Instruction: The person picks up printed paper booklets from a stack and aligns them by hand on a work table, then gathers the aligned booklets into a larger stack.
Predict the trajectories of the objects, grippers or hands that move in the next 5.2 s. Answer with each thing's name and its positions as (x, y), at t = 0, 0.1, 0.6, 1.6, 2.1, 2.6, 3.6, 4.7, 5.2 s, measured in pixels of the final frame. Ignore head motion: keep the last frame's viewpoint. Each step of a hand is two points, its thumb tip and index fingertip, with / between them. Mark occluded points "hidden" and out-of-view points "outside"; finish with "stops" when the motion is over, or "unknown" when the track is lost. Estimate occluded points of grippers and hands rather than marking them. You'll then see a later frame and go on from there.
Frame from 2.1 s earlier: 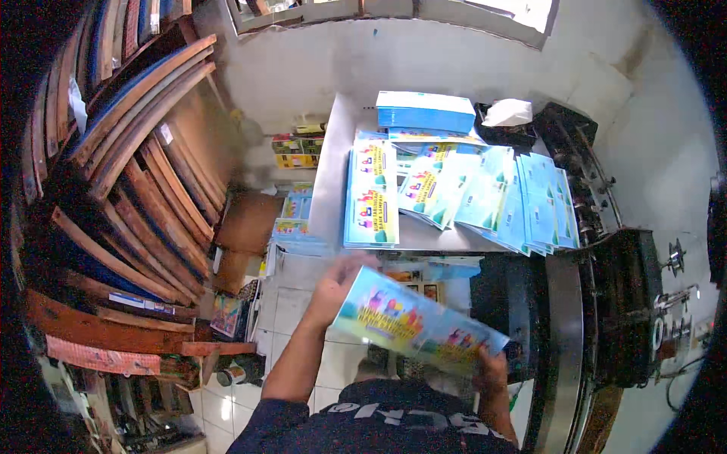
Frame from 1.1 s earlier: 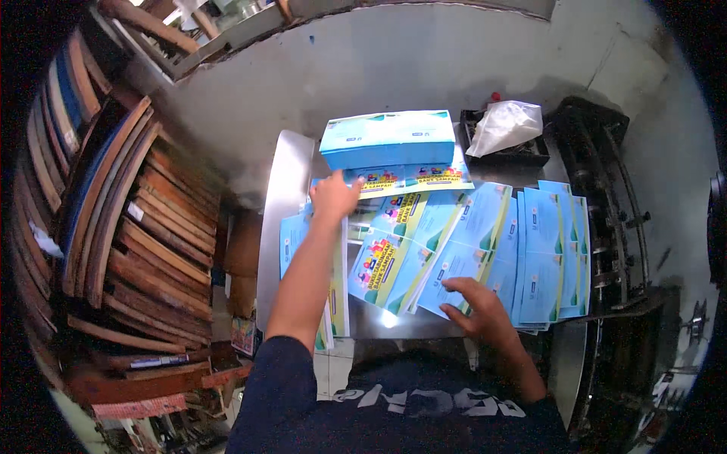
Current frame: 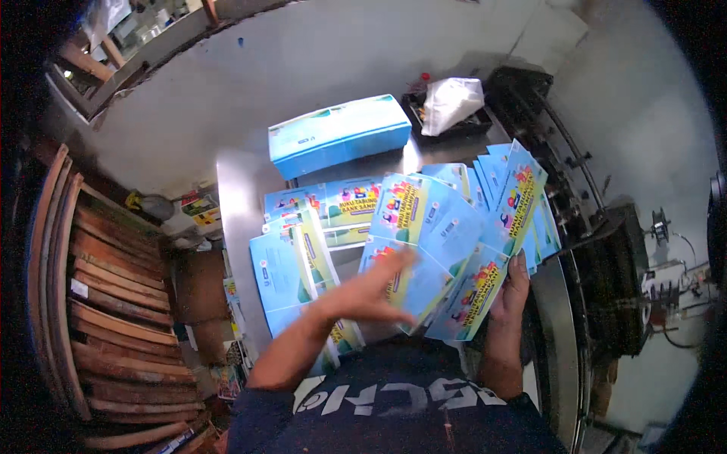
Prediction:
blue and yellow printed booklet: (495, 247) (507, 264) (467, 234) (429, 269) (436, 277) (436, 273) (442, 273) (452, 279) (475, 247)
blue and yellow printed booklet: (392, 236) (391, 243) (422, 216) (411, 253) (413, 265) (410, 262) (410, 264) (428, 278) (458, 240)
left hand: (411, 311)/(410, 252) (405, 263)/(377, 214) (404, 217)/(396, 215) (400, 266)/(402, 254) (401, 286)/(399, 277) (401, 289)/(401, 271) (397, 288)/(391, 278) (414, 289)/(421, 274) (371, 359)/(366, 352)
right hand: (513, 255)/(509, 234) (513, 270)/(510, 251) (478, 231)/(467, 215) (435, 262)/(420, 238) (440, 274)/(425, 246) (438, 272)/(422, 244) (440, 272)/(430, 242) (449, 278)/(432, 246) (482, 239)/(471, 218)

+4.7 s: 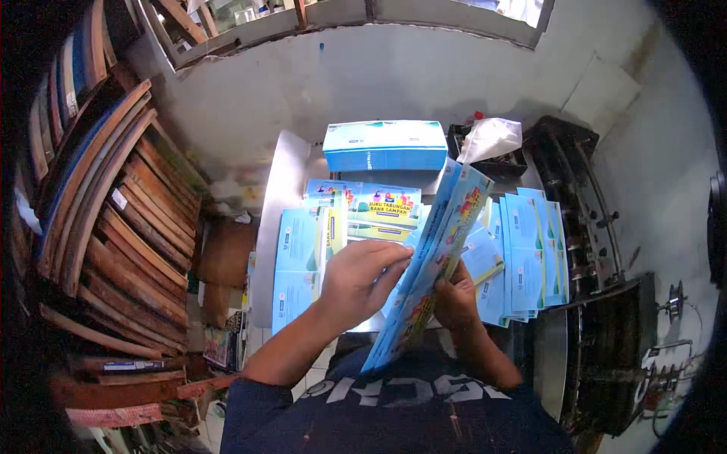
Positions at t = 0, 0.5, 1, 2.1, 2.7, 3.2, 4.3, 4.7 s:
blue printed booklet: (296, 270) (296, 270) (294, 270) (317, 259) hidden hidden hidden hidden
blue and yellow printed booklet: (437, 270) (465, 255) (346, 238) (361, 240) (354, 243) stops
blue and yellow printed booklet: (416, 261) (461, 253) (379, 232) hidden hidden hidden hidden hidden
stack of blue booklets: (482, 259) (482, 259) (482, 259) (482, 259) (440, 267) (466, 271) (474, 245) (474, 219)
left hand: (401, 265)/(407, 248) (350, 336)/(348, 329) (302, 296)/(288, 276) (282, 252)/(282, 244) (364, 271)/(357, 243) (444, 275)/(429, 264) (450, 249)/(442, 244) (418, 227)/(408, 222)
right hand: (440, 279)/(435, 250) (484, 258)/(480, 240) (415, 235)/(414, 218) (387, 246)/(386, 232) (429, 302)/(449, 271) (496, 285)/(524, 261) unknown

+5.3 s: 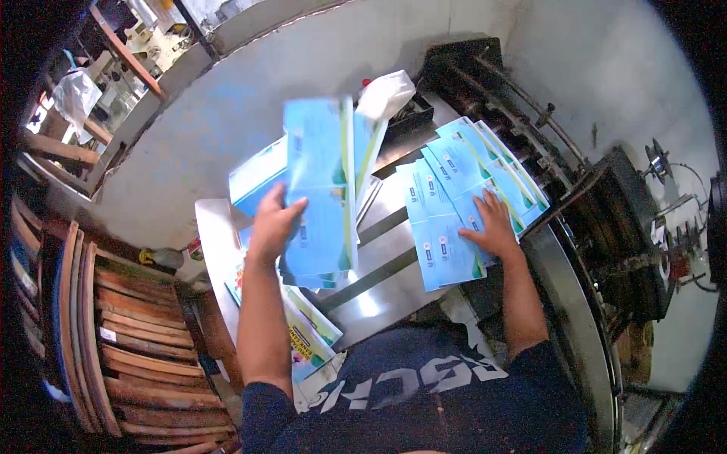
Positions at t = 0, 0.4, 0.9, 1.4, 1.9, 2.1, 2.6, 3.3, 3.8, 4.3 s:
stack of blue booklets: (320, 191) (337, 220) (376, 230) (398, 243) (389, 240) (396, 248) (390, 244) (389, 241) (391, 240) (395, 240)
left hand: (305, 202)/(302, 187) (332, 223)/(309, 205) (370, 223)/(364, 209) (395, 238)/(388, 235) (389, 237)/(386, 233) (392, 242)/(383, 234) (389, 244)/(384, 237) (385, 239)/(384, 233) (388, 239)/(386, 233) (394, 240)/(384, 231)

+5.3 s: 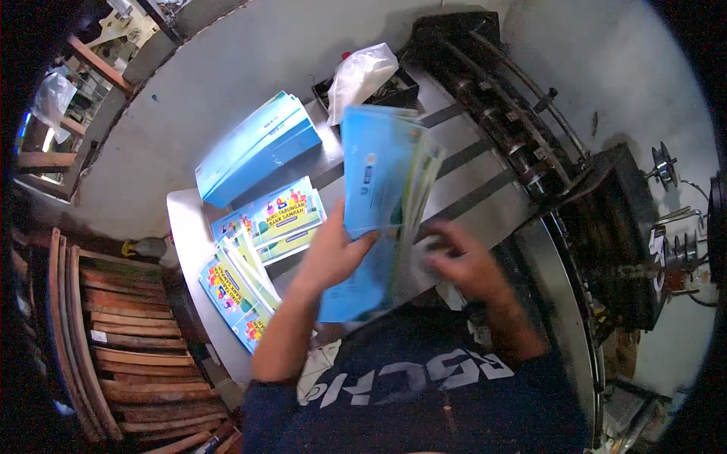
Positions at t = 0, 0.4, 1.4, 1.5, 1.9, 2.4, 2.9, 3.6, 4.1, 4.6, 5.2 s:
stack of blue booklets: (373, 221) (398, 240) (400, 270) (400, 272) (400, 283) (401, 280) (396, 284) (402, 279) (401, 278) (402, 272) (397, 272)
left hand: (372, 234)/(357, 199) (380, 266)/(372, 227) (269, 285)/(295, 252) (288, 283)/(302, 257) (296, 292)/(318, 293) (317, 297)/(320, 292) (321, 295)/(325, 292) (320, 294)/(324, 290) (321, 297)/(323, 288) (319, 292)/(325, 288) (315, 290)/(322, 288)
right hand: (432, 257)/(430, 229) (475, 253)/(495, 196) (501, 221)/(454, 205) (499, 221)/(456, 201) (475, 244)/(451, 235) (437, 232)/(431, 221) (433, 248)/(424, 247) (464, 150)/(462, 133) (441, 227)/(443, 218) (492, 149)/(496, 137) (447, 261)/(446, 252)

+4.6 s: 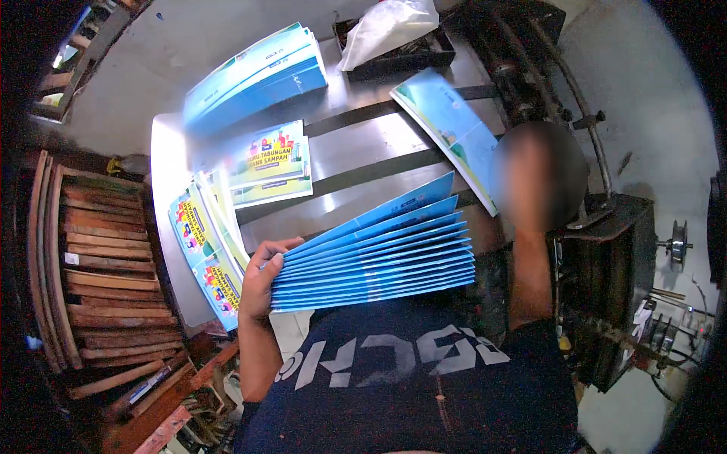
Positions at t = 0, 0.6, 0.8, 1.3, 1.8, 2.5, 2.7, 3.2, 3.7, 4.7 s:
stack of blue booklets: (375, 254) (368, 256) (367, 256) (367, 256) (373, 254) (370, 271) (371, 273) (369, 281) (365, 253) (361, 245)
blue printed booklet: (452, 136) (427, 137) stops
left hand: (279, 258)/(288, 253) (277, 253)/(285, 251) (277, 253)/(286, 250) (276, 252)/(286, 249) (274, 247)/(284, 248) (242, 259)/(284, 274) (250, 267)/(286, 276) (310, 308)/(284, 269) (299, 273)/(279, 263) (296, 271)/(277, 254)
right hand: (512, 147)/(521, 136) (425, 261)/(427, 251) (424, 257)/(425, 249) (421, 241)/(425, 235) (519, 136)/(524, 133) (484, 230)/(434, 209) (487, 242)/(439, 221) (447, 297)/(441, 247) (436, 248)/(443, 227) (460, 228)/(463, 210)

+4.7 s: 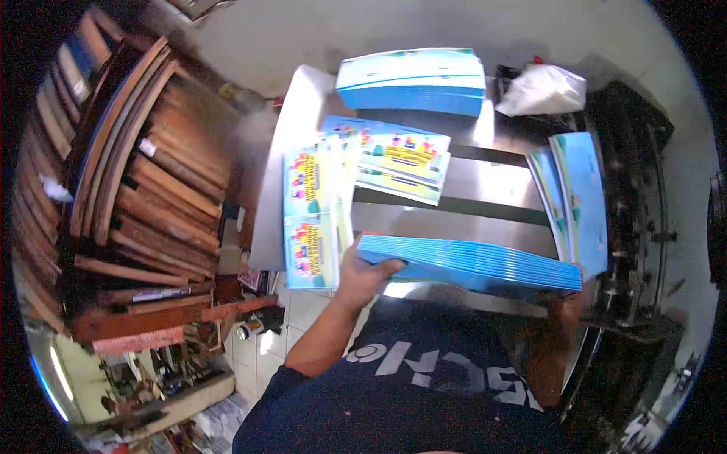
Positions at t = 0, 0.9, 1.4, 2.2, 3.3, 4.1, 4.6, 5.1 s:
stack of blue booklets: (468, 267) (407, 280) (453, 269) (452, 266) (437, 254) (466, 253) (458, 256) (455, 261)
left hand: (402, 264)/(390, 241) (330, 290)/(316, 268) (391, 273)/(382, 255) (397, 281)/(388, 251) (424, 258)/(415, 235) (432, 273)/(425, 230) (411, 275)/(405, 246) (405, 275)/(399, 243)
right hand: (548, 286)/(552, 273) (529, 300)/(528, 269) (535, 283)/(543, 267) (465, 291)/(465, 271) (454, 273)/(462, 266) (462, 275)/(462, 271) (450, 291)/(452, 266) (450, 271)/(447, 269)

